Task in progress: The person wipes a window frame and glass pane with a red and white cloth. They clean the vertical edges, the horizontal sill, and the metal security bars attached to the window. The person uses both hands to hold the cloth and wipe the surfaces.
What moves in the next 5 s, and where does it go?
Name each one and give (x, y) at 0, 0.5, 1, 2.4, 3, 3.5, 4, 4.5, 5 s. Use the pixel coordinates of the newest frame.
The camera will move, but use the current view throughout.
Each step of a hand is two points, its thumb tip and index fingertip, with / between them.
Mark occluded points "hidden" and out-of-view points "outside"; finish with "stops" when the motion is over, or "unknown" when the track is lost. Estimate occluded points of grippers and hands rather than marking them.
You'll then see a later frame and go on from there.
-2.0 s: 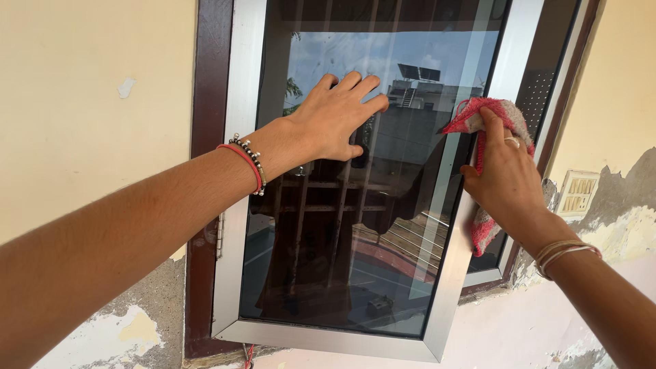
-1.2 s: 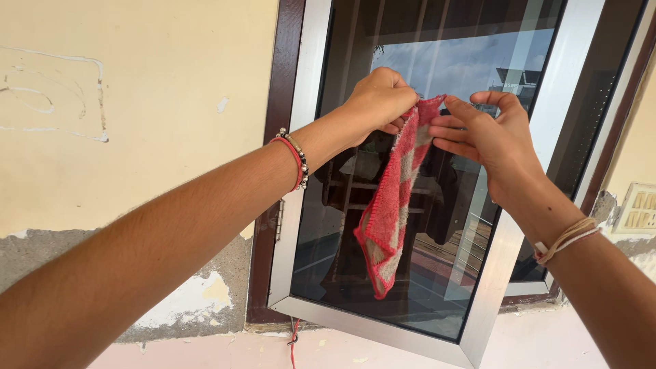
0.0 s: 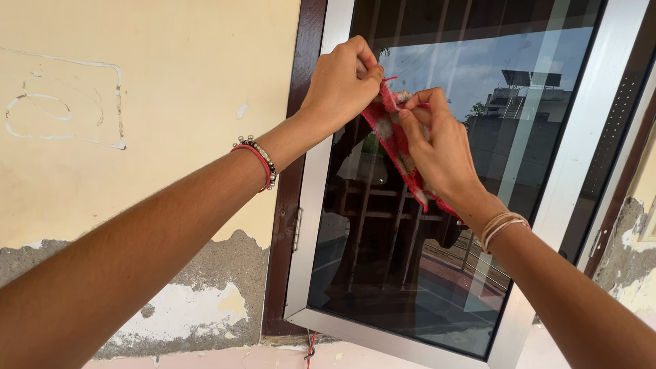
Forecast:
red and white striped cloth: (400, 144) (341, 52) (318, 113) (385, 13) (352, 147) (472, 80) (399, 33) (516, 102) (379, 131)
left hand: (380, 68)/(372, 71) outside (322, 4)/outside (303, 9)/outside (297, 13)/outside (298, 14)/outside (301, 17)/outside (303, 19)/outside (412, 55)/(407, 14)
right hand: (411, 120)/(417, 117) (316, 71)/(328, 36) (307, 128)/(306, 99) (357, 21)/outside (340, 164)/(346, 146) (441, 85)/(463, 68) (379, 50)/(391, 27) (489, 106)/(515, 85) (360, 147)/(367, 132)

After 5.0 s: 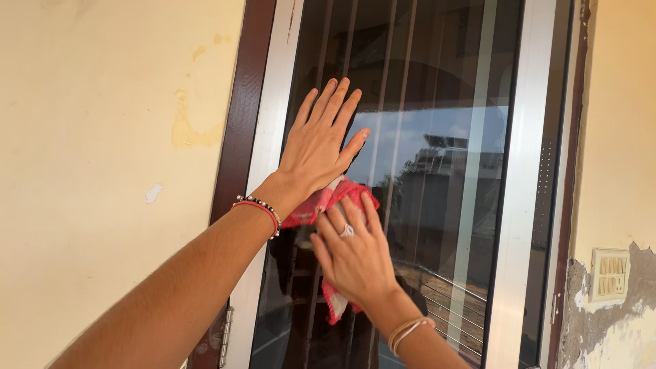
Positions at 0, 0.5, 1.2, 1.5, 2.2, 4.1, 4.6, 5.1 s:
red and white striped cloth: (336, 215) (518, 130) (529, 165) (510, 217) (340, 343) outside (218, 284) outside
aluminium-framed glass window sash: (390, 169) (390, 169) (391, 166) (383, 176) (323, 288) stops
left hand: (366, 131)/(356, 90) (376, 130)/(367, 88) (405, 154)/(400, 111) (404, 156)/(394, 114) (331, 186)/(325, 142) (225, 153)/(217, 158) unknown
right hand: (315, 235)/(321, 216) (481, 141)/(508, 118) (539, 109)/(556, 133) (530, 167)/(538, 194) outside/(337, 343) outside/(207, 366) (194, 310)/(202, 286) outside

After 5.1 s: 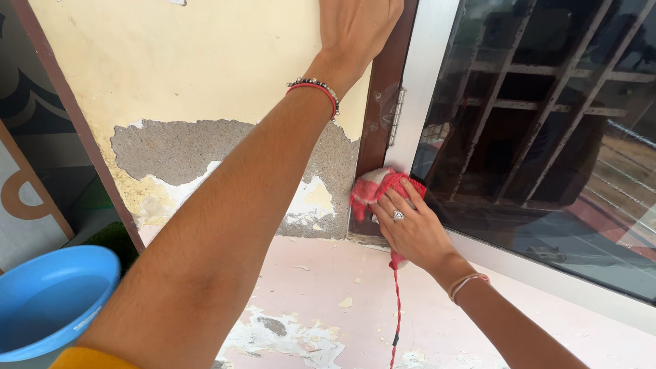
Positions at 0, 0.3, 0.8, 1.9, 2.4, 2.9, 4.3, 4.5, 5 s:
red and white striped cloth: (381, 197) (445, 230) (381, 198) (450, 90) (506, 194) (423, 139) (628, 306) (606, 315) outside
aluminium-framed glass window sash: (548, 92) (548, 92) (548, 92) (548, 92) (548, 92) (548, 92) outside (626, 33) (600, 89)
left hand: outside/(375, 21) outside unknown
right hand: (384, 227)/(380, 206) (448, 261)/(434, 239) (376, 225)/(369, 195) (426, 116)/(445, 84) (481, 204)/(497, 186) (400, 156)/(416, 136) outside (638, 292)/outside outside

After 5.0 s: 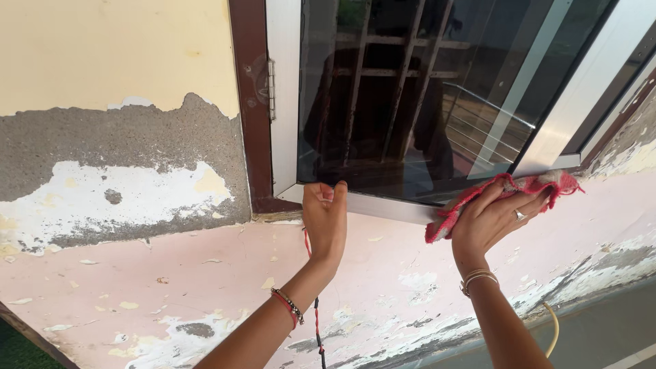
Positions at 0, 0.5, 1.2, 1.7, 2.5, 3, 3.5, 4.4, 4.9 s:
red and white striped cloth: (497, 197) (456, 237) (354, 223) (467, 240) (315, 212) (303, 207) (364, 220) outside outside
aluminium-framed glass window sash: (430, 72) (408, 125) (442, 75) (452, 49) stops
left hand: (348, 186)/(336, 191) (337, 186)/(337, 196) (334, 193)/(349, 205) (339, 192)/(344, 205) (264, 183)/(283, 213) (299, 107)/(286, 74) (285, 107)/(284, 63) (652, 303)/(630, 274) outside
right hand: (500, 179)/(544, 183) (437, 246)/(450, 235) (359, 233)/(353, 205) (454, 247)/(461, 224) (326, 245)/(300, 210) (293, 206)/(282, 176) (379, 248)/(342, 217) outside unknown

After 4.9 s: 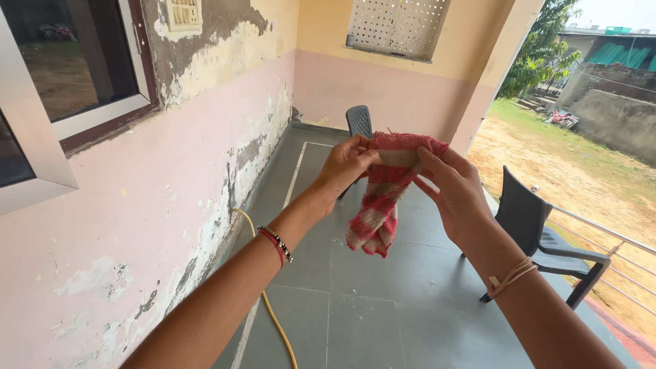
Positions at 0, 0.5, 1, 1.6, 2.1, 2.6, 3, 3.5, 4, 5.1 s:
red and white striped cloth: (387, 187) (385, 185) (278, 106) (173, 7) (33, 10) outside hidden outside hidden hidden
aluminium-framed glass window sash: (20, 128) (20, 128) (20, 128) (20, 128) outside hidden hidden hidden hidden hidden
left hand: (378, 157)/(377, 155) (387, 139)/(374, 131) (275, 45)/(265, 43) outside outside unknown
right hand: (421, 149)/(411, 146) (432, 138)/(430, 137) (298, 56)/(307, 48) outside outside outside unknown

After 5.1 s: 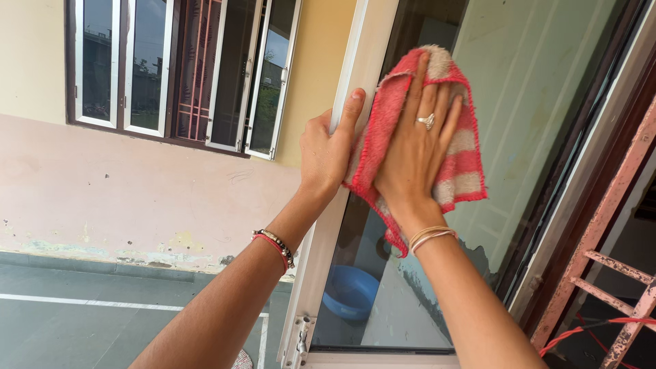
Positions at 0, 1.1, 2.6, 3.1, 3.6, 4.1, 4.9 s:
red and white striped cloth: (415, 144) (431, 119) (480, 201) (570, 98) (547, 229) (595, 118) (490, 288)
aluminium-framed glass window sash: (456, 144) (462, 143) (453, 111) (447, 129) (444, 147) (447, 150) (448, 142)
left hand: (358, 93)/(350, 138) (350, 89)/(329, 139) (360, 85)/(345, 137) (362, 88)/(348, 138) (363, 84)/(340, 131) (362, 89)/(344, 137) (365, 88)/(342, 137)
right hand: (368, 133)/(426, 67) (393, 109)/(445, 40) (445, 178)/(478, 139) (546, 73)/(627, 22) (532, 199)/(601, 199) (567, 101)/(651, 90) (456, 263)/(510, 247)

